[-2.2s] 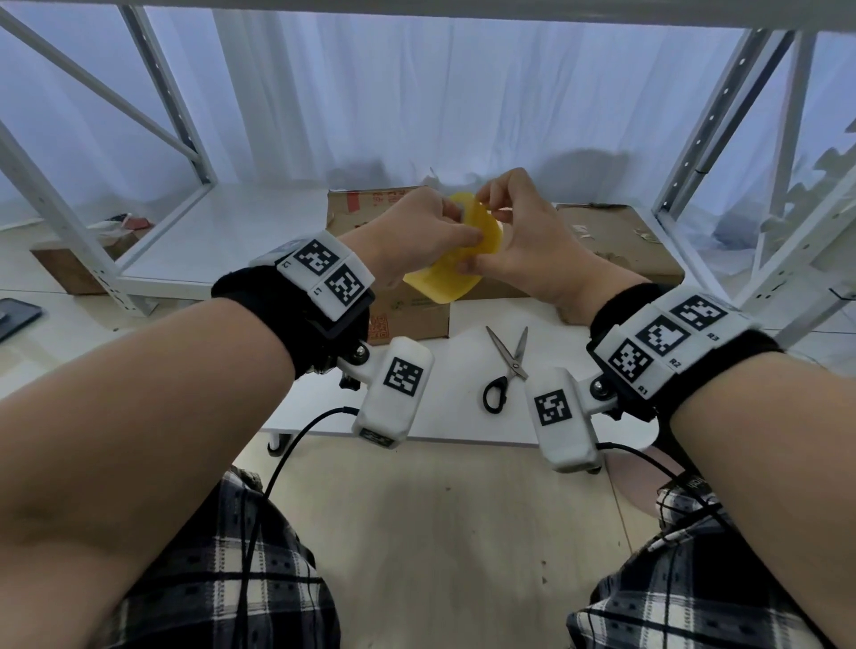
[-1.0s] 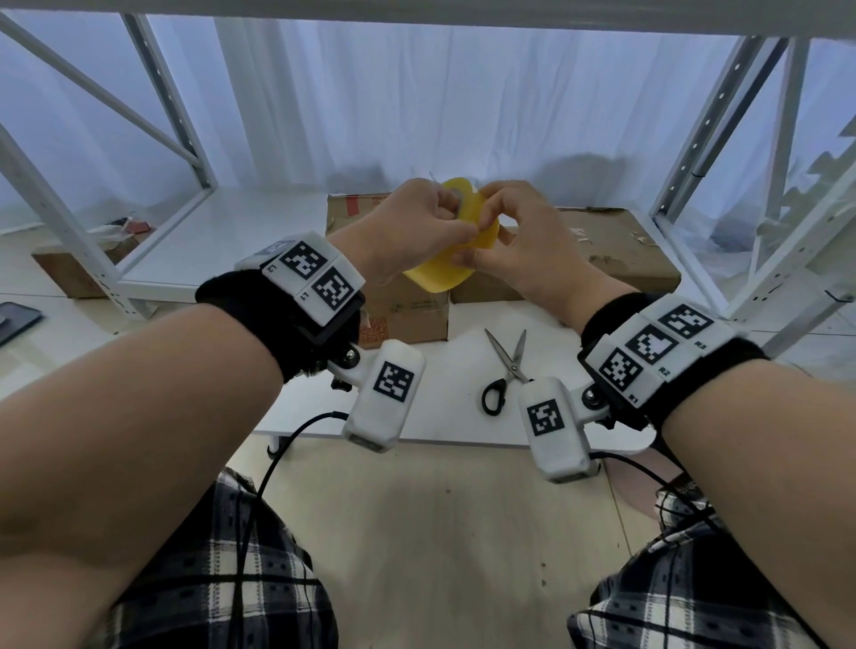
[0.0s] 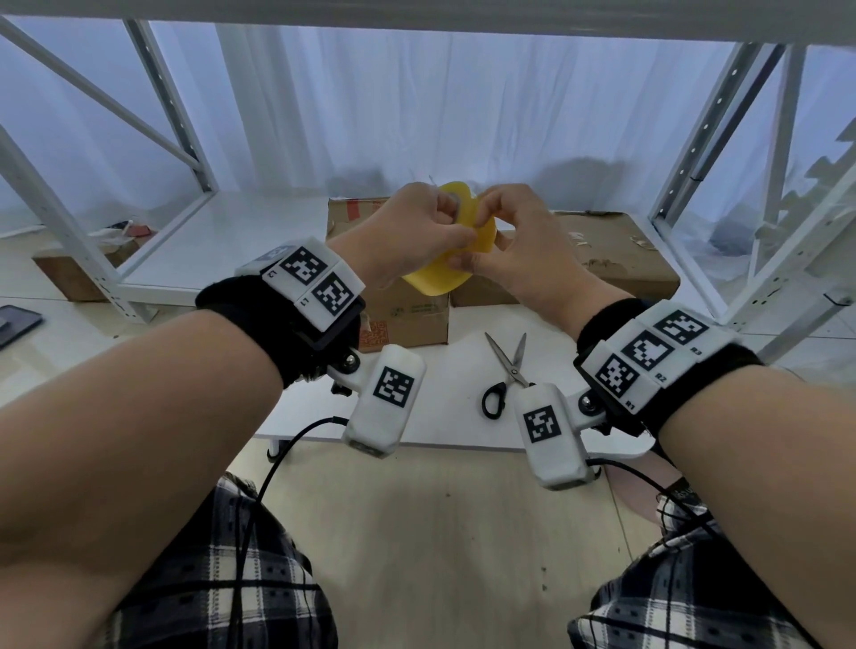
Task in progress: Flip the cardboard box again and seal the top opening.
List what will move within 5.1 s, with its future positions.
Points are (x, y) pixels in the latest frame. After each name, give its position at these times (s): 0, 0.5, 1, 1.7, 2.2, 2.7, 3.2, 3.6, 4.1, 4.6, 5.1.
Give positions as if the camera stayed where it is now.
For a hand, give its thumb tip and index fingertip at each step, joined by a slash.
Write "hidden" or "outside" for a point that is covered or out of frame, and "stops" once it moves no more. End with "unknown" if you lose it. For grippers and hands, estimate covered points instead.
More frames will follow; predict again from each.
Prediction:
yellow packing tape roll: (451, 245) (451, 242) (449, 241) (446, 253) (455, 261) (443, 262) (446, 273) (446, 270) (457, 252) (451, 249) (428, 255)
left hand: (472, 237)/(456, 242) (474, 232)/(470, 234) (472, 232)/(462, 235) (470, 239)/(465, 243) (482, 247)/(480, 245) (467, 245)/(454, 250) (477, 258)/(471, 260) (475, 246)/(470, 249) (474, 213)/(469, 220) (475, 212)/(471, 216) (459, 224)/(459, 212)
right hand: (446, 260)/(474, 213) (447, 256)/(476, 201) (444, 257)/(469, 197) (487, 224)/(472, 202) (496, 215)/(496, 216) (481, 217)/(472, 214) (492, 237)/(494, 235) (484, 224)/(481, 218) (505, 206)/(502, 216) (488, 211)/(498, 221) (504, 205)/(511, 211)

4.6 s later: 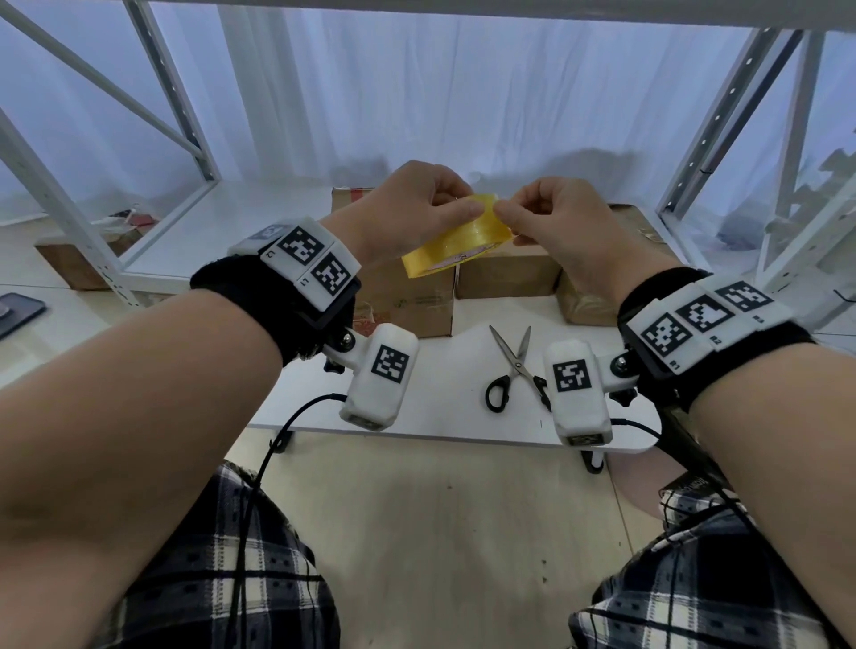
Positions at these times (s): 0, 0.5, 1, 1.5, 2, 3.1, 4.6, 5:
yellow packing tape roll: (457, 240) (433, 243) (408, 326) (413, 354) (412, 359) (403, 382) (360, 317) (370, 323)
black-handled scissors: (518, 367) (518, 367) (518, 367) (518, 367) (518, 367) (518, 367) (508, 307) (467, 307)
strip of clear tape: hidden (497, 219) (474, 273) (468, 297) (479, 287) hidden (429, 253) (435, 265)
left hand: (483, 201)/(478, 205) (465, 214)/(466, 201) (446, 289)/(449, 250) (452, 321)/(452, 302) (446, 312)/(439, 297) (453, 355)/(473, 346) (406, 263)/(414, 245) (414, 273)/(426, 257)
right hand: (496, 201)/(505, 212) (512, 195)/(519, 200) (488, 246)/(494, 252) (473, 262)/(477, 265) (502, 241)/(505, 243) (513, 326)/(521, 316) (498, 318)/(502, 329) (456, 317)/(465, 327)

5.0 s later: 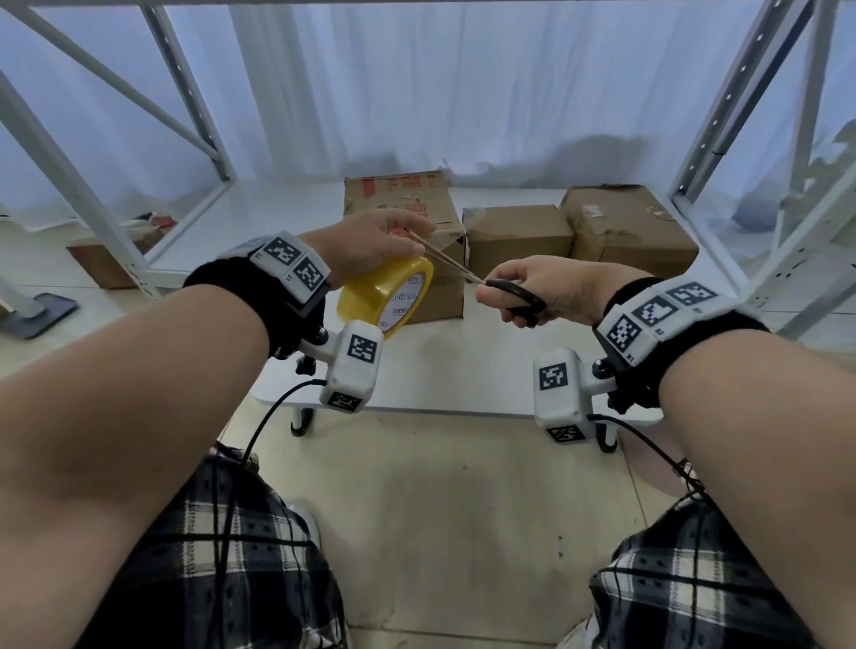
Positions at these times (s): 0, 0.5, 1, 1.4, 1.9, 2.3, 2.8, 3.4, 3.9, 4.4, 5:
yellow packing tape roll: (385, 294) (383, 298) (381, 300) (381, 300) (386, 297) (436, 298) (541, 286) stops
black-handled scissors: (477, 280) (477, 280) (478, 281) (475, 285) (477, 279) (514, 270) (597, 247) (522, 338) (509, 351) stops
strip of clear tape: (445, 241) (452, 241) (452, 239) (451, 239) (440, 236) (453, 222) (507, 229) (472, 237) (468, 248) (446, 227) (434, 221)
left hand: (426, 248)/(437, 234) (429, 260)/(439, 244) (428, 267)/(437, 244) (428, 266)/(438, 235) (433, 261)/(438, 220) (477, 264)/(452, 198) (512, 240)/(496, 190) (474, 225)/(473, 201) (461, 227)/(462, 205) (443, 197)/(438, 174) (411, 207)/(401, 194)
right hand: (467, 289)/(476, 300) (464, 295)/(475, 297) (467, 303)/(474, 299) (465, 303)/(473, 308) (478, 286)/(474, 303) (511, 280)/(511, 295) (570, 262)/(582, 270) (529, 358)/(545, 328) (511, 314)/(510, 296) (463, 220)/(467, 215) (458, 201)/(463, 203)

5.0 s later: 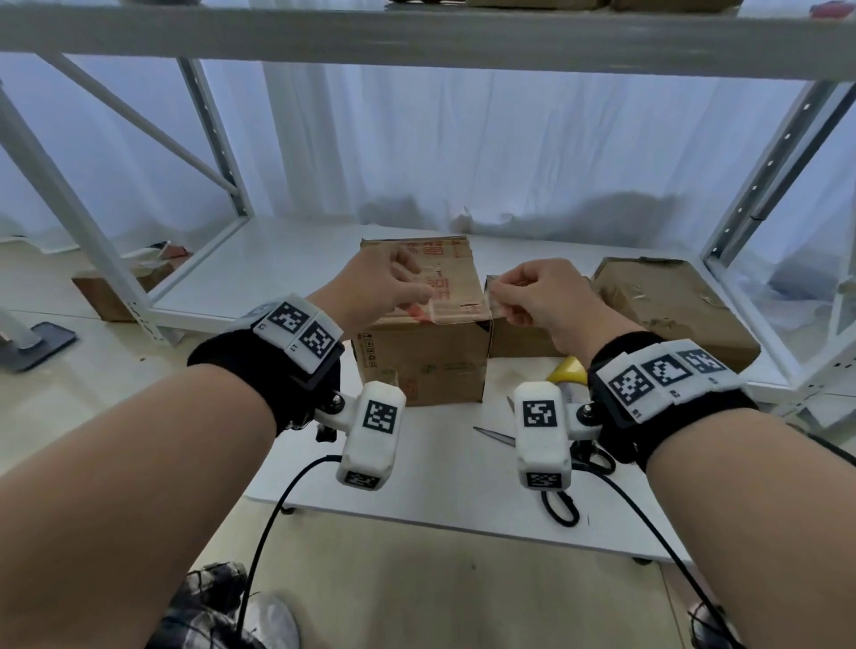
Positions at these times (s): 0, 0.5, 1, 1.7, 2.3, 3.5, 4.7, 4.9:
strip of clear tape: (457, 308) (465, 305) (464, 307) (463, 305) (465, 310) (457, 315) (445, 314) (443, 318)
left hand: (432, 293)/(422, 276) (448, 283)/(438, 285) (448, 290)/(437, 308) (449, 290)/(437, 309) (449, 297)/(433, 310) (449, 298)/(426, 294) (448, 293)/(436, 296) (441, 298)/(430, 297)
right hand: (487, 286)/(493, 290) (497, 285)/(502, 289) (490, 295)/(496, 298) (484, 291)/(493, 294) (486, 296)/(494, 302) (473, 301)/(476, 315) (457, 312)/(442, 289) (457, 318)/(447, 305)

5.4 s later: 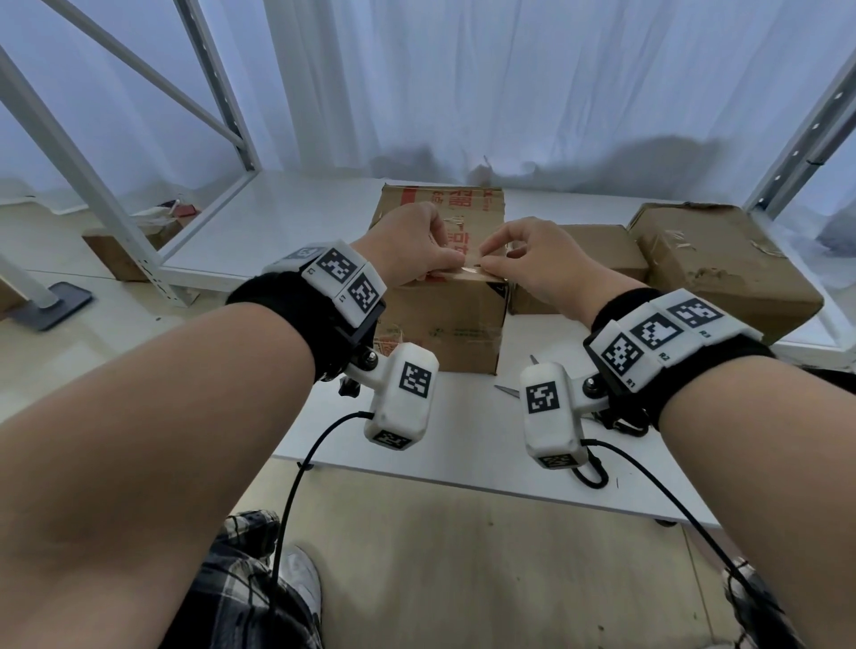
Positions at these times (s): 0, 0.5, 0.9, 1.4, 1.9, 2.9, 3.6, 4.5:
left hand: (466, 255)/(447, 243) (461, 251)/(441, 248) (459, 248)/(440, 250) (462, 273)/(472, 245) (444, 271)/(454, 239) (576, 238)/(569, 238) (829, 394)/(807, 405) (818, 420)/(808, 429)
right hand: (478, 261)/(481, 253) (482, 257)/(492, 253) (485, 253)/(493, 253) (465, 303)/(467, 244) (526, 295)/(534, 239) (618, 321)/(618, 272) outside (849, 526)/(853, 522)

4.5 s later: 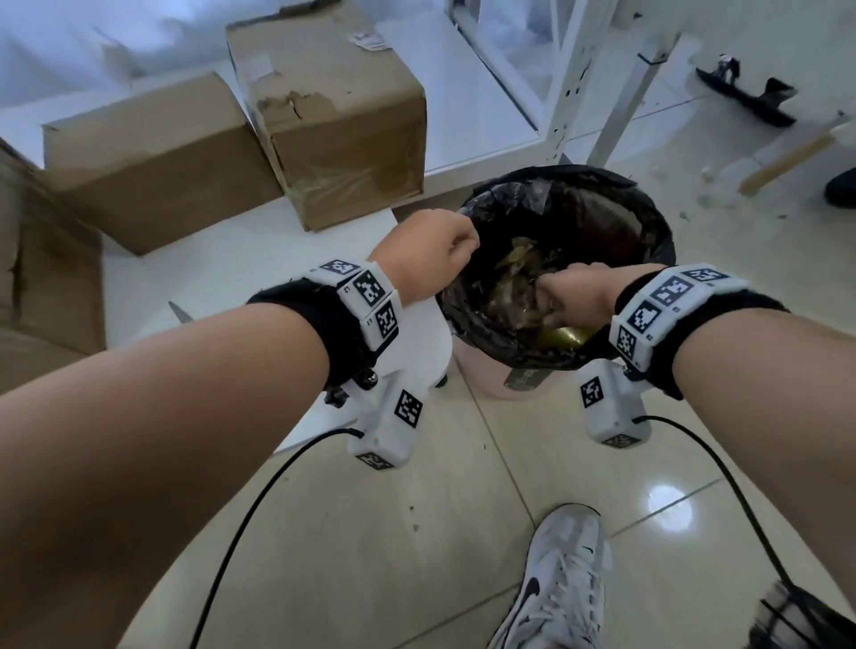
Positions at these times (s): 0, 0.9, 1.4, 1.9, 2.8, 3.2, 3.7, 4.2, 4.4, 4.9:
yellow packing tape roll: (567, 335) (589, 282) (581, 228) (566, 224) (561, 209) (200, 198) outside outside outside hidden
left hand: (472, 236)/(476, 247) (520, 275)/(530, 274) (510, 293)/(513, 291) (507, 275)/(512, 277) (501, 222)/(485, 200) (226, 234)/(209, 178) outside outside outside outside
right hand: (544, 319)/(547, 312) (583, 228)/(633, 238) (610, 165)/(641, 199) (600, 172)/(628, 209) (597, 145)/(624, 185) outside/(258, 101) outside outside outside outside

